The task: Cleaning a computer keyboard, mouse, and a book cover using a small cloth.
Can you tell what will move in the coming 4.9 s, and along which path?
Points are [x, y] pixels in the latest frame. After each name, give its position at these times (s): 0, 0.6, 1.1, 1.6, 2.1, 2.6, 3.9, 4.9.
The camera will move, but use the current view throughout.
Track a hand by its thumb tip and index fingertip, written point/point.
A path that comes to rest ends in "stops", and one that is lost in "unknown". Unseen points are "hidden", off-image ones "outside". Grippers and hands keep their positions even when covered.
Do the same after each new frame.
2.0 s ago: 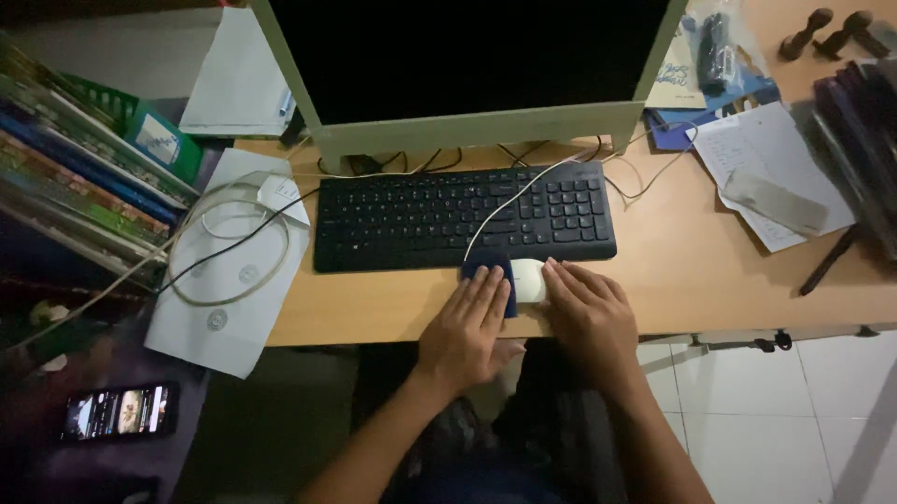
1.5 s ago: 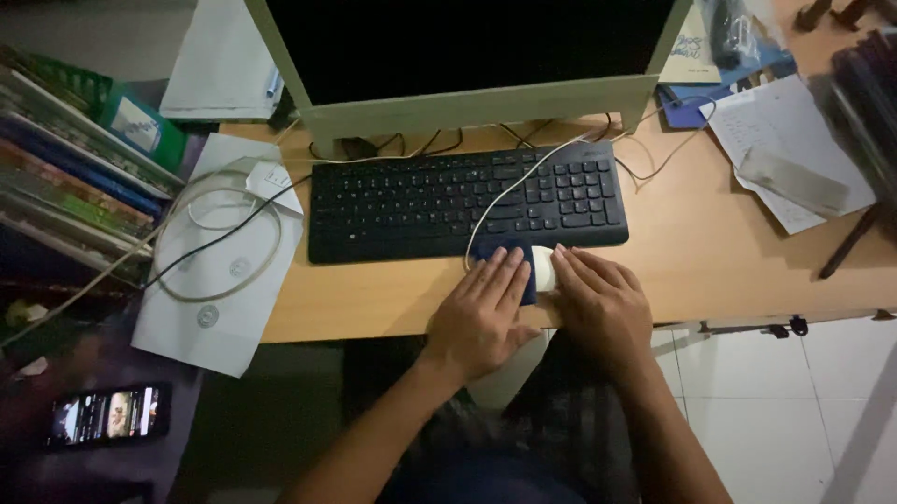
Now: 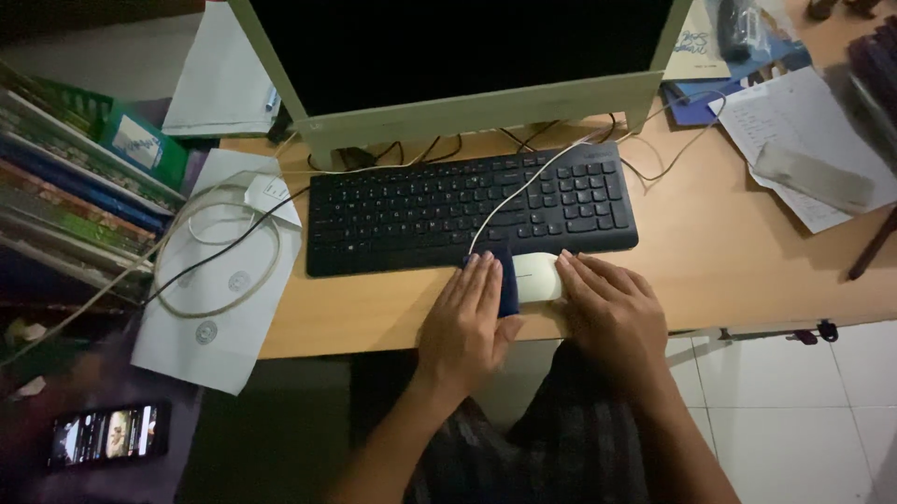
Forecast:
small dark blue cloth: [492, 281] [510, 307] [491, 297] [515, 296] [501, 313] [510, 312] [507, 288] [504, 281]
left hand: [524, 316]/[494, 261] [531, 357]/[523, 302] [535, 342]/[497, 280] [556, 349]/[528, 283] [537, 366]/[517, 302] [540, 375]/[525, 308] [539, 336]/[512, 274] [552, 341]/[513, 267]

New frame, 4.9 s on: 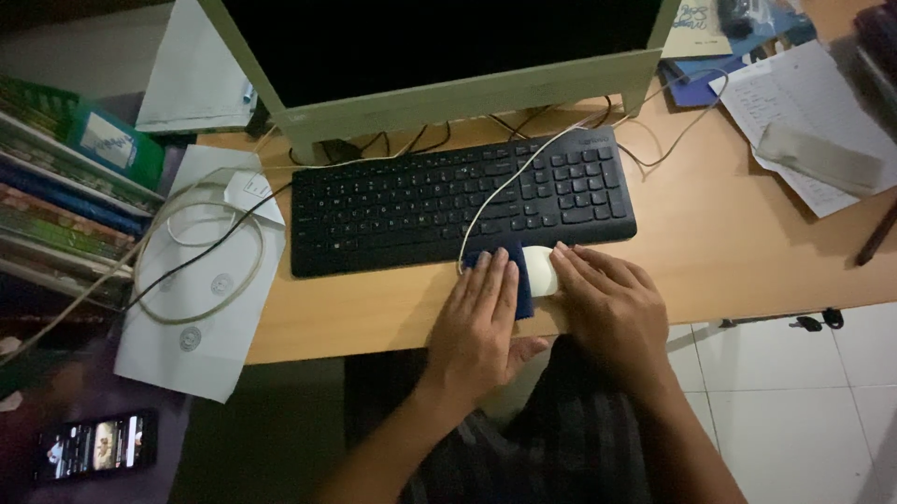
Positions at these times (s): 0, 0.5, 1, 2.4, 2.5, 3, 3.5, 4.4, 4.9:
small dark blue cloth: [499, 279] [500, 277] [491, 290] [490, 288] [490, 291] [498, 289] [504, 278] [491, 304] [491, 310]
left hand: [549, 340]/[508, 264] [546, 329]/[509, 258] [536, 345]/[501, 273] [537, 337]/[496, 270] [537, 343]/[499, 275] [543, 341]/[507, 272] [555, 330]/[515, 259] [532, 358]/[502, 291] [533, 360]/[504, 293]

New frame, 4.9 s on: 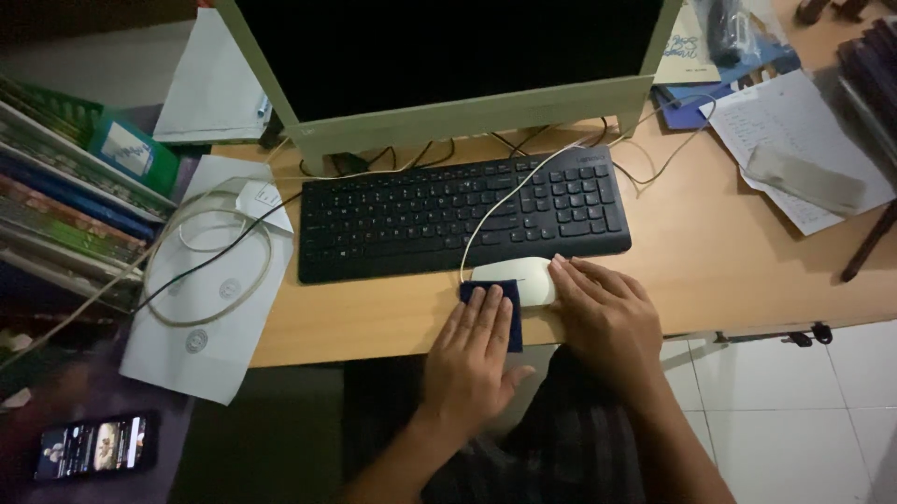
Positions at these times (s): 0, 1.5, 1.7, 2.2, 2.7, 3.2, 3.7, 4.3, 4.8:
small dark blue cloth: [491, 315] [514, 281] [511, 281] [517, 283] [464, 321] [420, 323] [334, 188] [394, 233] [394, 233]
white wired mouse: [514, 280] [548, 282] [546, 282] [545, 287] [597, 296] [778, 228] [772, 231] [761, 235] [756, 239]
left hand: [531, 366]/[503, 299] [558, 322]/[526, 258] [537, 319]/[525, 259] [523, 313]/[519, 267] [466, 342]/[462, 300] [419, 346]/[410, 304] [333, 209]/[314, 167] [391, 280]/[363, 231] [322, 204]/[313, 172]
right hand: [548, 305]/[555, 262] [557, 301]/[554, 263] [554, 302]/[553, 261] [539, 323]/[560, 247] [619, 336]/[631, 265] [759, 257]/[830, 229] [744, 253]/[838, 234] [739, 259]/[835, 237] [464, 270]/[474, 202]

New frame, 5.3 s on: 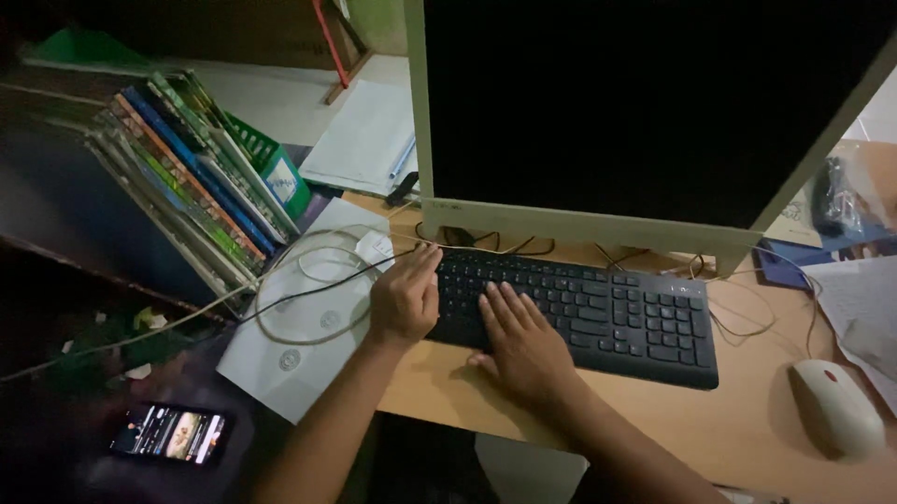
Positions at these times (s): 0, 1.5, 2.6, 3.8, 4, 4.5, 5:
small dark blue cloth: hidden [665, 311] [665, 313] [676, 298] [677, 299] [688, 298] [680, 300]
left hand: [429, 277]/[435, 250] [441, 200]/[441, 168] [440, 224]/[447, 212] [496, 252]/[499, 239] stops
right hand: [470, 359]/[489, 297] [631, 338]/[666, 303] [631, 330]/[660, 297] [632, 322]/[666, 276] [631, 321]/[665, 274] [645, 311]/[690, 273] [645, 313]/[675, 277]

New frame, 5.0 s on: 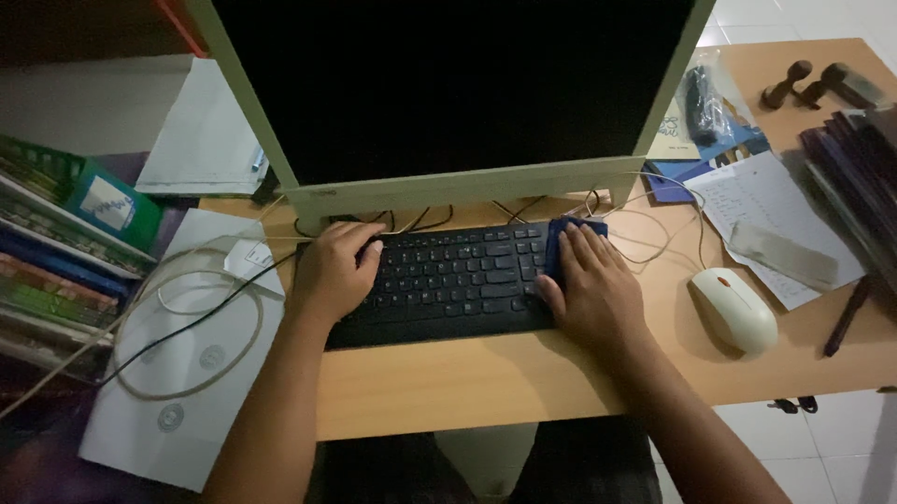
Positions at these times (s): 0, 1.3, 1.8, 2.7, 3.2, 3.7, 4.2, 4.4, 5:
small dark blue cloth: [576, 252] [579, 253] [578, 253] [527, 271] [526, 306] [528, 321] [603, 289] [567, 300] [543, 259]
right hand: [543, 274]/[567, 230] [545, 274]/[575, 238] [539, 277]/[576, 235] [486, 319]/[505, 259] [508, 351]/[523, 290] [557, 320]/[555, 301] [638, 270]/[606, 269] [583, 294]/[567, 272] [556, 290]/[547, 264]

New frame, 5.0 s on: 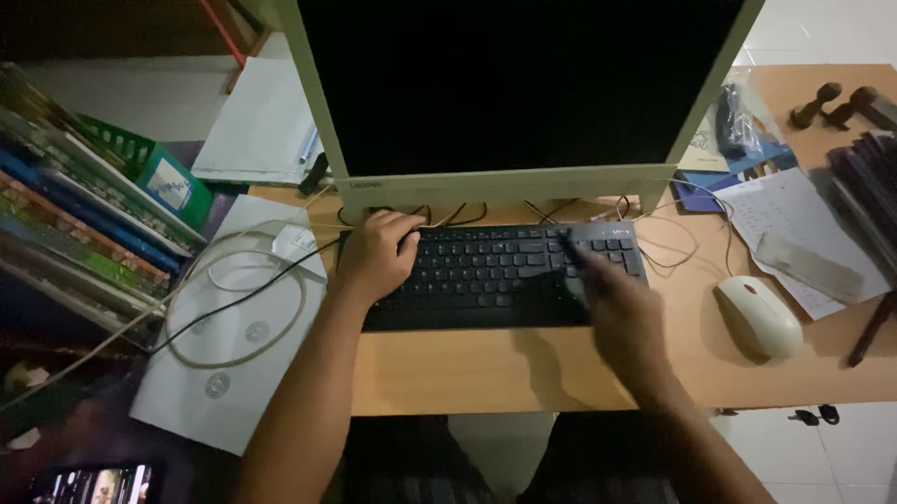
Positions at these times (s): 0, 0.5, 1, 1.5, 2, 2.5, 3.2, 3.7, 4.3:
small dark blue cloth: [575, 255] [570, 322] [614, 322] [547, 324] [514, 318] [451, 308] [430, 295] [419, 296] [415, 296]
left hand: [414, 233]/[420, 221] [416, 234]/[422, 220] [417, 234]/[422, 221] [415, 234]/[420, 221] [407, 231]/[410, 215] [365, 333]/[346, 300] [358, 345]/[342, 309] [361, 349]/[347, 317] [167, 413]/[124, 398]
right hand: [586, 284]/[578, 260] [571, 366]/[555, 322] [610, 355]/[607, 311] [546, 358]/[543, 316] [511, 351]/[504, 309] [453, 339]/[442, 303] [434, 325]/[419, 290] [422, 328]/[412, 296] [422, 331]/[405, 299]

